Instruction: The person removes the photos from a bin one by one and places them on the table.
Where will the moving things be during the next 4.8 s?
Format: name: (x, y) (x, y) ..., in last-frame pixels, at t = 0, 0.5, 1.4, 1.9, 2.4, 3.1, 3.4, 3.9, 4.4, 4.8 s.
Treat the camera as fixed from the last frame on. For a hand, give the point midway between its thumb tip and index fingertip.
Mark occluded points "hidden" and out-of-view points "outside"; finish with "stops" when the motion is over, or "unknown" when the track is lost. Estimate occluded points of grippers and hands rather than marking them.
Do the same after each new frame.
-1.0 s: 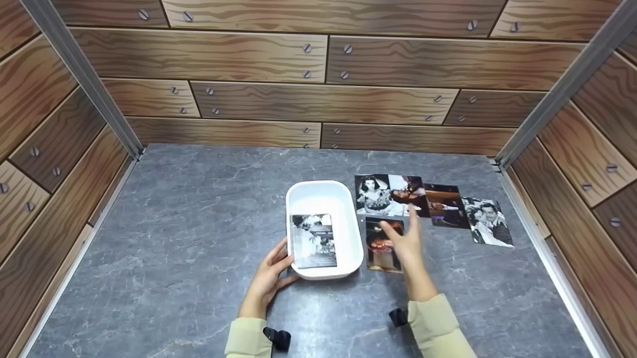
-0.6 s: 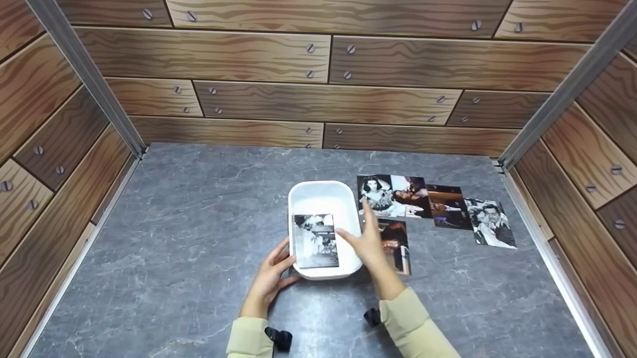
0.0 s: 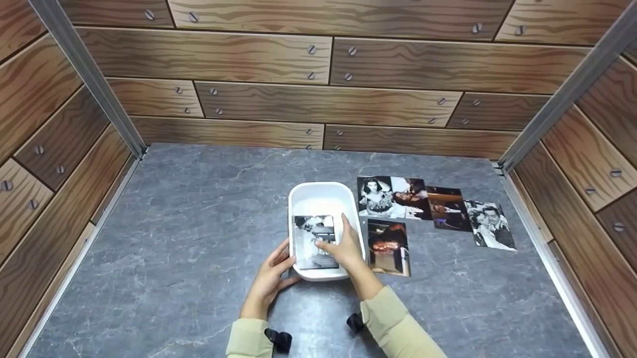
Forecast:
black-and-white scene photo: (317, 242) (316, 242) (316, 231) (319, 223) (384, 216) (431, 248) stops
right hand: (340, 232) (335, 238) (332, 234) (341, 227) (405, 223) (450, 253) (452, 257) (451, 241) (377, 216) (339, 229)

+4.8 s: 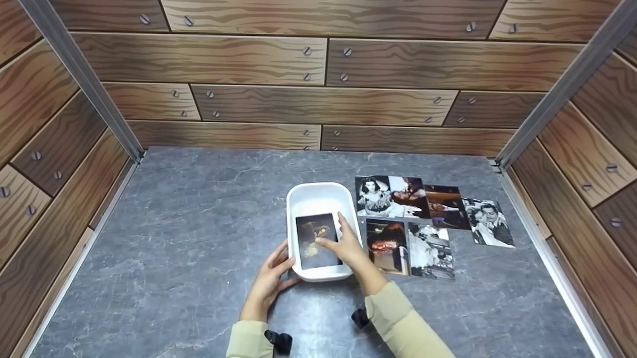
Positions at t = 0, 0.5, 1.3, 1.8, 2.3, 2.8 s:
dark photo with golden figure: (318, 241) (317, 241) (312, 241) (313, 236) (363, 221) hidden
right hand: (338, 229) (335, 238) (336, 237) (336, 235) (388, 225) unknown

